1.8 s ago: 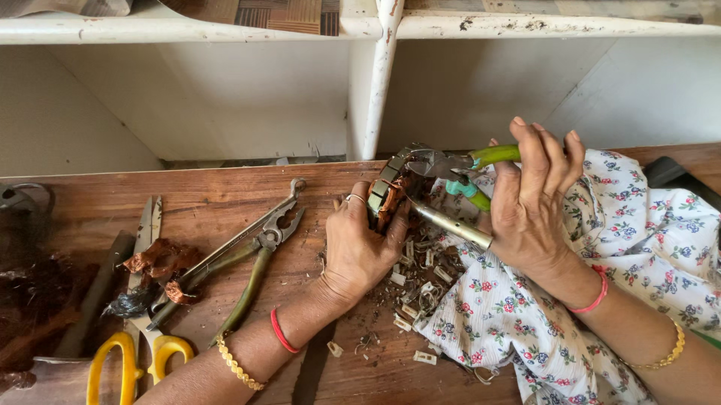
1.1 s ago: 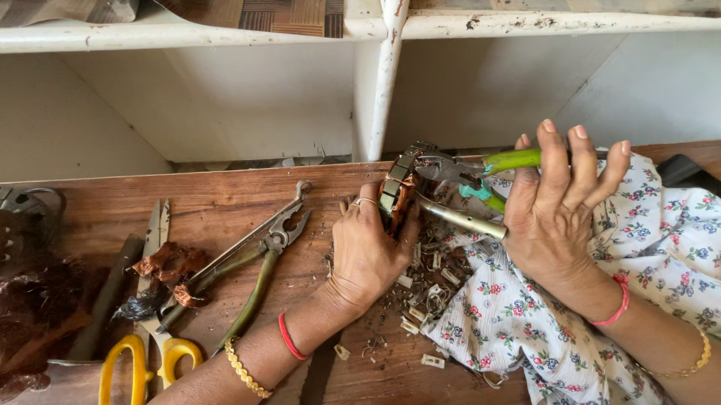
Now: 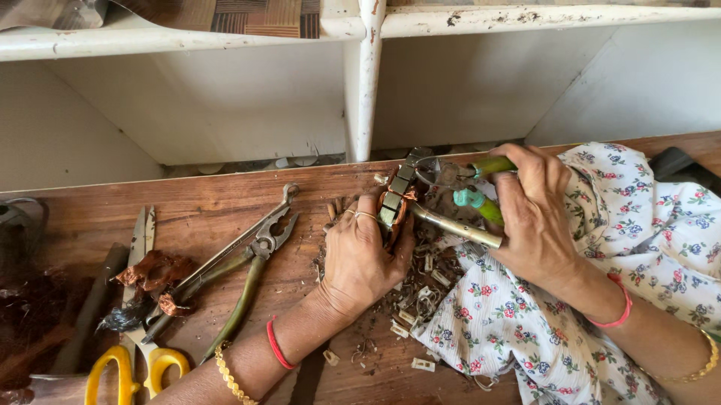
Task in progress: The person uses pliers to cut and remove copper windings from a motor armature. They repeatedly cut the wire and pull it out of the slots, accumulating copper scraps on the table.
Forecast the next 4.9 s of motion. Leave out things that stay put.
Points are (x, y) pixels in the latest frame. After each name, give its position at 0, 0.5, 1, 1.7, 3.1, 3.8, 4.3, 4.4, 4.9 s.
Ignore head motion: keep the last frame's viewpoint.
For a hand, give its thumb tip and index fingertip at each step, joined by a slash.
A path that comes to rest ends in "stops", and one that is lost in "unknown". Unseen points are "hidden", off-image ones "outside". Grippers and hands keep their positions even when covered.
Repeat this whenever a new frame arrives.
motor armature with copper windings: (402, 194) (429, 209) (439, 242) (447, 248) (448, 251) (455, 250) (456, 254) (460, 255) (463, 252)
green-handled cutting pliers with teal tape: (469, 183) (508, 145) (460, 171) (447, 193) stops
left hand: (405, 223)/(380, 190) (415, 246)/(402, 200) (404, 266)/(408, 222) (414, 271)/(414, 217) (420, 285)/(456, 258) (435, 285)/(452, 265) (439, 284)/(464, 269) (456, 290)/(469, 281) (458, 292)/(465, 262)
right hand: (464, 217)/(496, 179) (515, 194)/(516, 154) (476, 212)/(487, 184) (503, 242)/(484, 194) (458, 282)/(477, 267) (463, 279)/(486, 266) (465, 279)/(489, 266) (467, 275)/(489, 264) (478, 266)/(487, 264)

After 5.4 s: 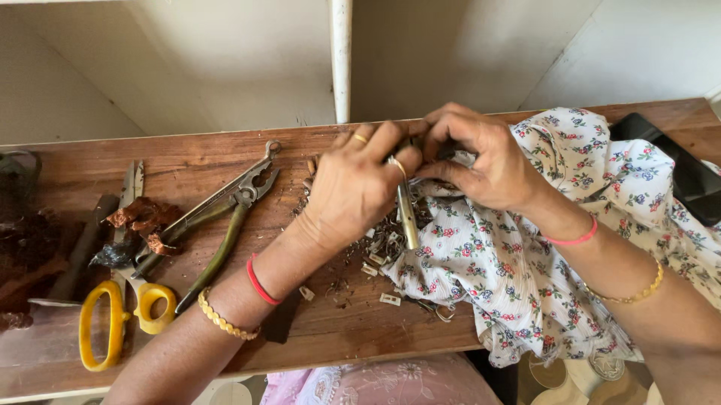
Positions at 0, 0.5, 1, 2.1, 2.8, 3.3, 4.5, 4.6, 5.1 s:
motor armature with copper windings: (419, 155) (398, 138) (411, 127) (406, 128) (410, 130) (411, 133) (409, 129) (406, 128) (416, 127)
left hand: (397, 171)/(407, 159) (373, 149)/(351, 128) (402, 129)/(388, 105) (396, 142)/(386, 103) (407, 131)/(380, 74) (405, 135)/(381, 72) (389, 152)/(369, 122) (384, 162)/(381, 143) (386, 159)/(377, 114)
right hand: (419, 173)/(431, 156) (402, 145)/(423, 131) (414, 149)/(434, 103) (410, 151)/(427, 107) (407, 152)/(426, 109) (406, 149)/(421, 100) (413, 139)/(428, 99) (408, 136)/(427, 101) (428, 117)/(439, 89)

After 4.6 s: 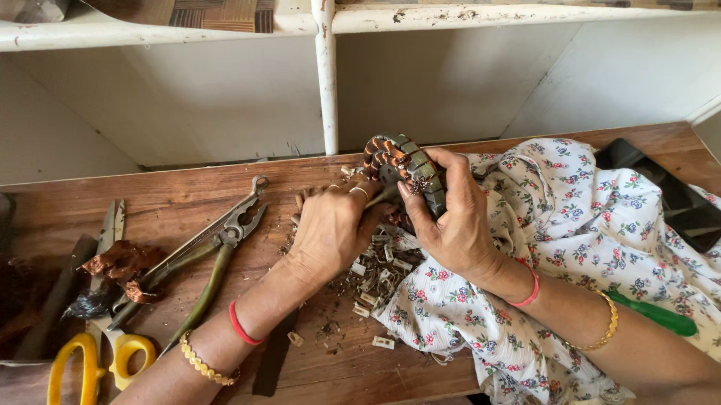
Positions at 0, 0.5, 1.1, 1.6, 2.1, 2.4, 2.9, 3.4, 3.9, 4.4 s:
motor armature with copper windings: (406, 177) (416, 176) (401, 172) (360, 179) (365, 183) (366, 184) (362, 183) (365, 185) (371, 182) (361, 165)
green-handled cutting pliers with teal tape: hidden hidden (440, 209) (440, 209) (416, 188) (417, 188) (424, 187) (452, 146) (457, 138) (484, 108)
left hand: (383, 209)/(380, 188) (386, 208)/(375, 163) (361, 203)/(384, 169) (400, 210)/(341, 174) (402, 220)/(342, 183) (382, 222)/(353, 184) (396, 216)/(326, 191) (400, 216)/(356, 187) (371, 199)/(362, 176) (346, 196)/(348, 164)
right hand: (407, 186)/(427, 153) (428, 167)/(438, 137) (400, 208)/(425, 167) (404, 224)/(402, 208) (434, 210)/(447, 186) (449, 227)/(438, 188) (464, 208)/(456, 185) (453, 177)/(459, 168) (446, 180)/(446, 167) (467, 160)/(461, 127)

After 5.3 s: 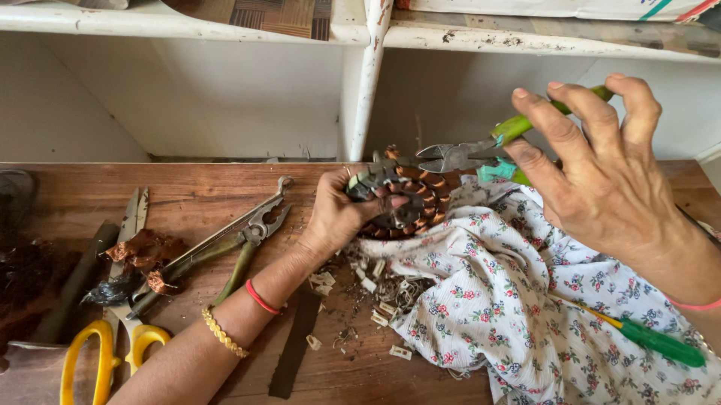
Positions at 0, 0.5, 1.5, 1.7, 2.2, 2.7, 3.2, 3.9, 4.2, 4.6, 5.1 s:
green-handled cutting pliers with teal tape: (493, 156) (490, 149) (474, 147) (477, 145) (477, 137) (477, 145) (480, 148) (477, 133) (475, 132) (480, 138) (471, 139)
left hand: (397, 202)/(392, 183) (396, 201)/(391, 182) (399, 203)/(394, 176) (402, 206)/(397, 182) (403, 206)/(399, 186) (404, 207)/(395, 191) (411, 202)/(400, 171) (409, 205)/(397, 176) (412, 203)/(400, 170) (409, 205)/(400, 172) (406, 211)/(401, 196)
right hand: (527, 159)/(519, 147) (528, 157)/(512, 140) (540, 163)/(513, 133) (542, 147)/(509, 128) (536, 138)/(499, 126) (516, 147)/(498, 136) (562, 156)/(527, 144) (540, 125)/(524, 126) (519, 124)/(523, 113) (542, 142)/(501, 125) (509, 136)/(488, 122)

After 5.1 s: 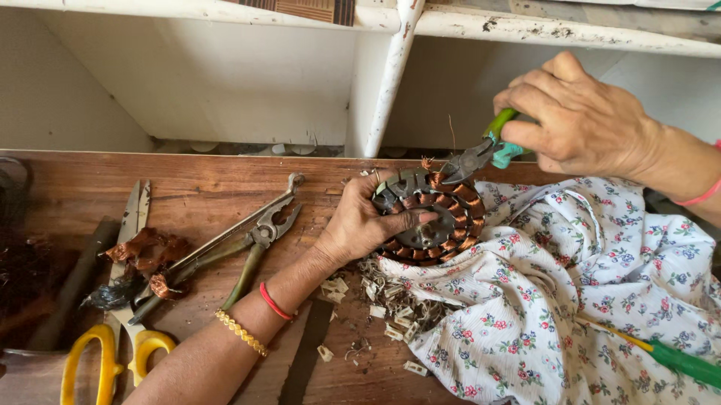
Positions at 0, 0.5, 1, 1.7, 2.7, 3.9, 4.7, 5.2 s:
motor armature with copper windings: (429, 216) (429, 215) (430, 216) (430, 219) (431, 223) (434, 225) stops
green-handled cutting pliers with teal tape: (499, 144) (515, 154) (504, 141) (509, 158) (524, 208) (528, 179) (523, 167) (519, 173)
left hand: (427, 220)/(421, 203) (431, 214)/(422, 188) (434, 213)/(420, 189) (433, 221)/(426, 198) (431, 224)/(423, 196) (437, 222)/(421, 200) (434, 225)/(423, 203) (443, 233)/(432, 209)
right hand: (540, 142)/(519, 127) (588, 168)/(537, 149) (581, 132)/(569, 128) (582, 173)/(539, 155) (537, 232)/(532, 208) (600, 195)/(591, 167) (587, 174)/(560, 154) (553, 183)/(531, 153)

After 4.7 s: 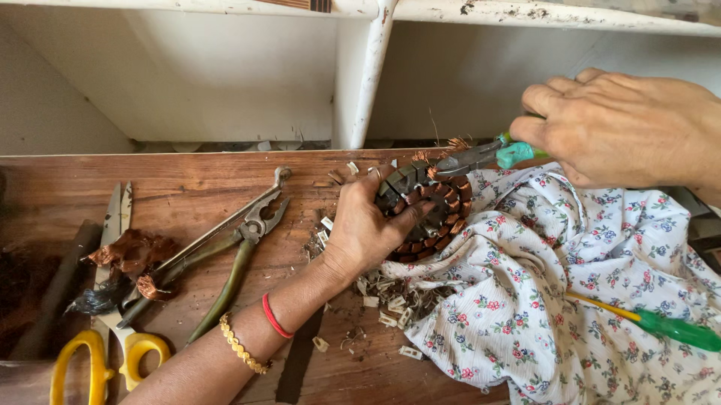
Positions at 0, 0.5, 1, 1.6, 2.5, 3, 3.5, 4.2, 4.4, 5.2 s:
green-handled cutting pliers with teal tape: (508, 149) (504, 155) (525, 161) (516, 157) (510, 151) (508, 146) (501, 148) (514, 172) (516, 181) (535, 207)
left hand: (424, 211)/(412, 190) (433, 217)/(421, 195) (428, 212)/(414, 189) (426, 211)/(404, 202) (430, 211)/(409, 200) (430, 215)/(399, 214) (431, 226)/(422, 198) (424, 214)/(415, 193) (426, 215)/(414, 195) (422, 211)/(414, 189)
right hand: (570, 152)/(543, 134) (538, 163)/(515, 135) (550, 147)/(545, 117) (579, 173)/(563, 143) (566, 145)/(561, 113) (562, 135)/(547, 121) (536, 138)/(520, 119) (562, 122)/(535, 143) (563, 148)/(542, 154) (573, 242)/(550, 216)

